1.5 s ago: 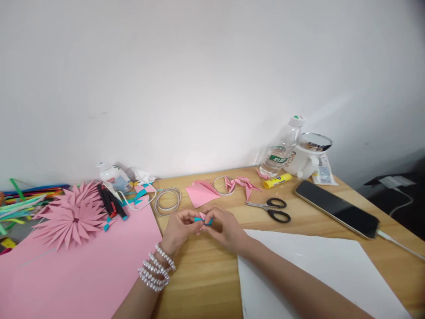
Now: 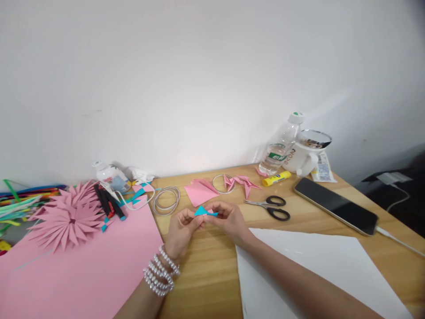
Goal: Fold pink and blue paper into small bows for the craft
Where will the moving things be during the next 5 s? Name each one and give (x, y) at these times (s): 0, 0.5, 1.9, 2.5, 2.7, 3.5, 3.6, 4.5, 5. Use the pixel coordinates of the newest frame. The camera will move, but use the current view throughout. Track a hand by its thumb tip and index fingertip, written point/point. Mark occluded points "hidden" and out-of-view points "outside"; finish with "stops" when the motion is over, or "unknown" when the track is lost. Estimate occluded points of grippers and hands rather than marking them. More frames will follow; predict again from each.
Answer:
right hand: (205, 220)/(206, 212) (208, 216)/(209, 205) (207, 217)/(203, 202) (206, 220)/(202, 206) (205, 220)/(201, 206) (209, 213)/(209, 208) (209, 214)/(210, 210) (209, 213)/(208, 211) (209, 222)/(211, 218)

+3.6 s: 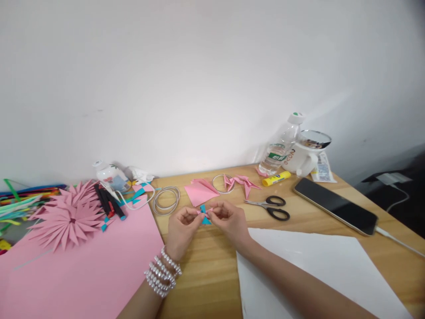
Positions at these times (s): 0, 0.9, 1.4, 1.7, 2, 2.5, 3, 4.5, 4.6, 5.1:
right hand: (208, 214)/(210, 210) (208, 213)/(207, 211) (209, 222)/(210, 218) (209, 221)/(211, 220) (209, 222)/(211, 216) (211, 214)/(210, 213) (210, 214)/(211, 206) (208, 220)/(204, 220) stops

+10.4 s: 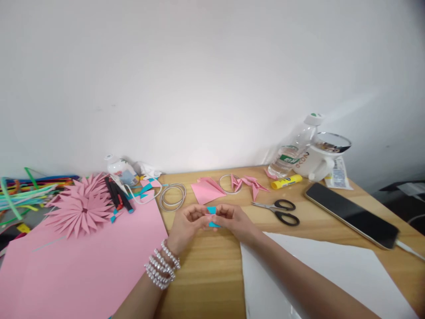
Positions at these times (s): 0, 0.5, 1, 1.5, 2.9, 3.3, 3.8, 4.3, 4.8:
right hand: (213, 219)/(215, 222) (212, 220)/(214, 220) (211, 217)/(210, 222) (211, 222)/(217, 221) (212, 217)/(213, 213) (214, 217)/(213, 213) (215, 215)/(212, 213) (214, 222)/(211, 214) (214, 216)/(208, 208)

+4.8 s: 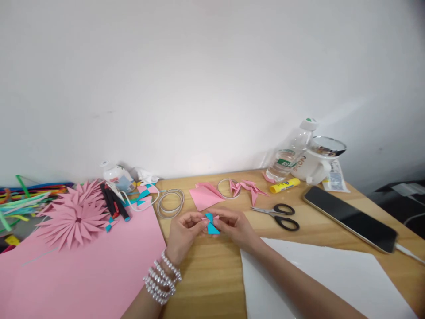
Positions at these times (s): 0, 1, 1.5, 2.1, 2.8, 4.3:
small pink and blue folded paper bow: (212, 223) (211, 224) (208, 220) (209, 227) (211, 215) (213, 226)
right hand: (214, 223)/(207, 215) (214, 226)/(205, 213) (211, 227)/(204, 211) (212, 233)/(214, 224) (215, 222)/(211, 210) (213, 229)/(216, 224)

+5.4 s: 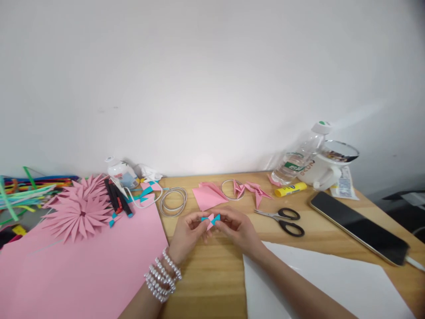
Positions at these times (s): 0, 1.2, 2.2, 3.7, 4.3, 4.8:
small pink and blue folded paper bow: (211, 221) (214, 223) (216, 231) (213, 229) stops
left hand: (214, 221)/(216, 216) (216, 225)/(216, 223) (218, 227)/(214, 231) (219, 229)/(214, 230) (221, 232)/(214, 233) (218, 227)/(212, 229)
right hand: (217, 224)/(210, 212) (216, 224)/(215, 222) (217, 225)/(217, 228) (219, 227)/(220, 229) (214, 232)/(219, 234) (219, 225)/(221, 228)

